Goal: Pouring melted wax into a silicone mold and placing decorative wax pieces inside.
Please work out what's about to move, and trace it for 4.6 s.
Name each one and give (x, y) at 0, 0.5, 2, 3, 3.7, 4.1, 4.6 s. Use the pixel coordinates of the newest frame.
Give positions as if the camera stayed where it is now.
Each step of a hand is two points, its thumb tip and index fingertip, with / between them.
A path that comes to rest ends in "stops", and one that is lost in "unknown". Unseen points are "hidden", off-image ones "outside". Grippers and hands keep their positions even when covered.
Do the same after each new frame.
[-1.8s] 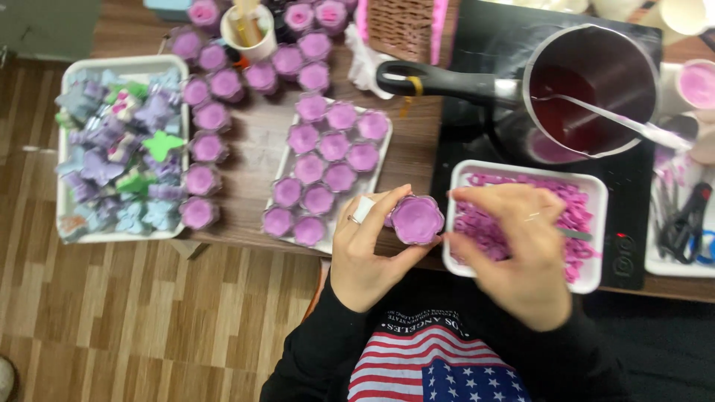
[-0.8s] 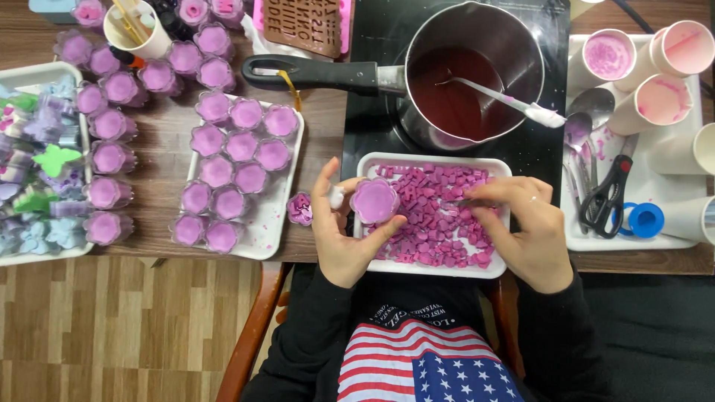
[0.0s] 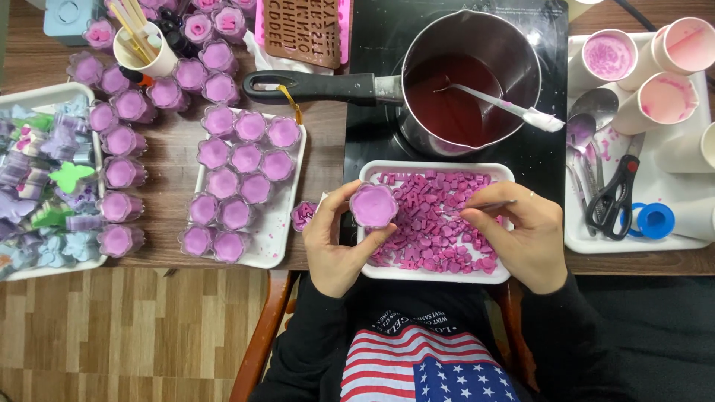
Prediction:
metal tweezers: (483, 209) (473, 195) (475, 236) (471, 230) (455, 241) (441, 247) (472, 232)
right hand: (467, 214)/(469, 201) (450, 199)/(458, 194) (457, 244)/(462, 232) (452, 237)/(456, 225) (436, 248)/(442, 235) (426, 254)/(428, 241) (456, 233)/(462, 225)

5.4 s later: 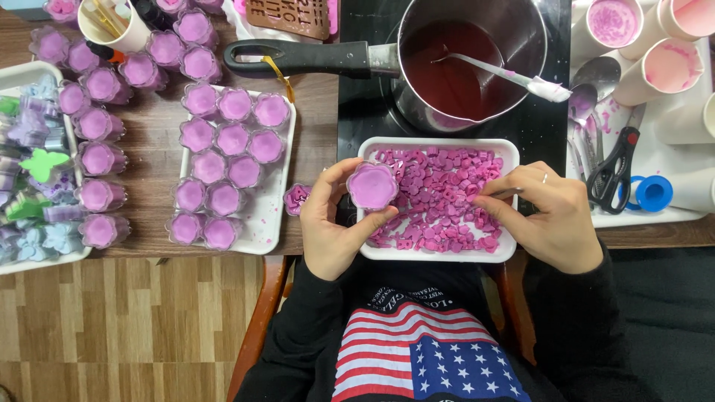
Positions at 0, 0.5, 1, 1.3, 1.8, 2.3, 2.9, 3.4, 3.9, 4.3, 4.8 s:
purple candle in clear flower-shaped cup: (372, 186) (367, 182) (357, 182) (355, 182) (357, 184) (356, 185) (354, 185) (349, 184) (348, 184) (352, 184) (358, 185)
metal tweezers: (494, 194) (505, 189) (485, 188) (447, 209) (447, 222) (443, 223) (423, 228) (437, 194) (447, 201) (492, 183) (483, 195)
left hand: (394, 213)/(361, 162) (390, 210)/(357, 157) (381, 208)/(345, 158) (379, 207)/(344, 157) (381, 209)/(346, 159) (380, 210)/(345, 159) (378, 209)/(343, 160) (374, 208)/(337, 158) (373, 208)/(336, 159) (375, 208)/(340, 159) (381, 209)/(348, 160)
right hand: (478, 203)/(486, 191) (489, 196)/(495, 187) (468, 197)/(474, 186) (433, 217)/(432, 203) (432, 235)/(432, 220) (427, 233)/(428, 219) (409, 233)/(409, 219) (420, 199)/(425, 182) (430, 208)/(434, 201) (476, 187)/(484, 178) (466, 201)/(474, 187)

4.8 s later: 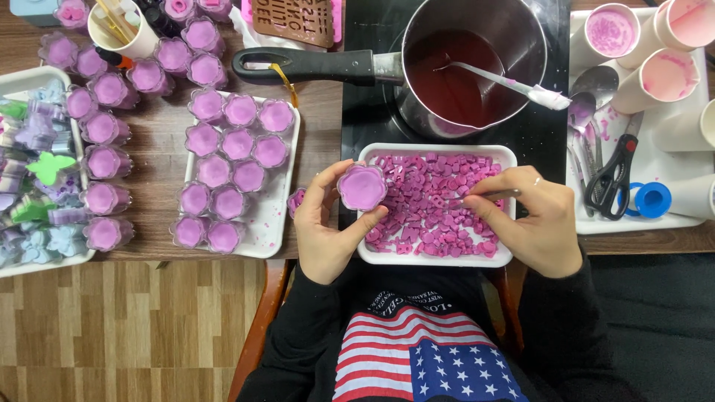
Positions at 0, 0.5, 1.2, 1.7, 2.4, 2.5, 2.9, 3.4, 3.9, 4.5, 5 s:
metal tweezers: (486, 198) (473, 215) (471, 226) (453, 233) (461, 205) (454, 203) (457, 205) (430, 215) (438, 200) (490, 186) (476, 174)
right hand: (468, 204)/(477, 190) (458, 224)/(461, 213) (458, 237)/(460, 227) (438, 244)/(443, 231) (445, 209)/(450, 199) (438, 207)/(441, 194) (441, 211)/(443, 200) (416, 222)/(414, 208) (423, 205)/(424, 193) (473, 190)/(479, 180) (461, 177)/(461, 164)

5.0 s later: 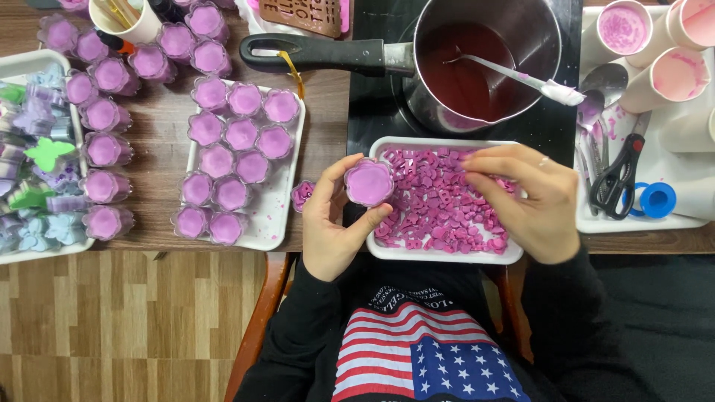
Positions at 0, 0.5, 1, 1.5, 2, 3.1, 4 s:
metal tweezers: (484, 173) (436, 165) (436, 166) (455, 162) (494, 176) (490, 172) (500, 202)
right hand: (468, 176)/(469, 163) (423, 171)/(422, 156) (424, 169)/(422, 159) (441, 165)/(442, 153) (480, 178)/(483, 168) (475, 172)/(476, 161) (489, 208)/(490, 194)

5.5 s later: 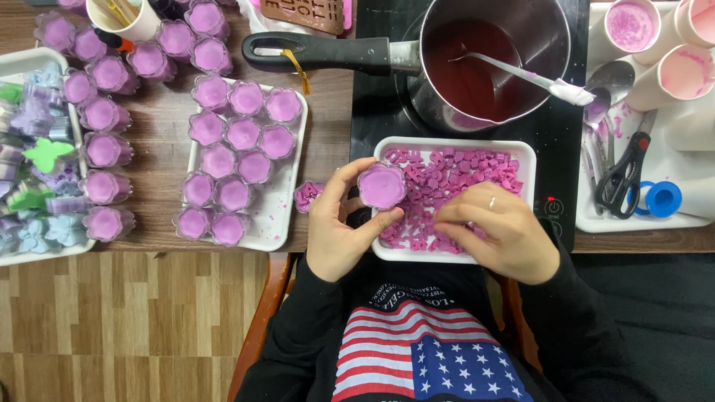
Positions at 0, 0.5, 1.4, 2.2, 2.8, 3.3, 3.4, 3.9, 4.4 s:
metal tweezers: (458, 224) (427, 224) (455, 201) (445, 183) (474, 183) (489, 192) (489, 195) (483, 196) (494, 195)
right hand: (441, 233)/(440, 220) (416, 230)/(412, 218) (442, 207)/(442, 196) (435, 176)/(440, 173) (470, 174)/(468, 170) (485, 184)/(488, 177) (480, 191)/(484, 181) (487, 185)/(479, 186) (495, 202)/(493, 189)

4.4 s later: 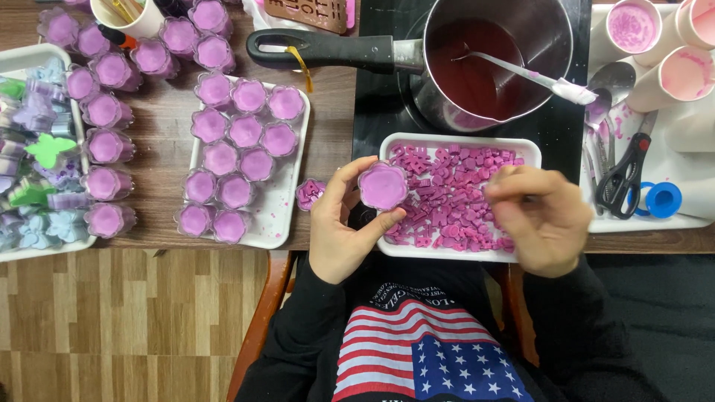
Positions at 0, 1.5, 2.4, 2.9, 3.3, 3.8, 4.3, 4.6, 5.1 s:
right hand: (496, 202)/(494, 189) (478, 216)/(462, 196) (456, 189)/(437, 161) (475, 208)/(452, 192) (478, 197)/(456, 179) (459, 199)/(440, 178) (455, 207)/(435, 189) (459, 196)/(450, 181) (433, 192)/(435, 178)

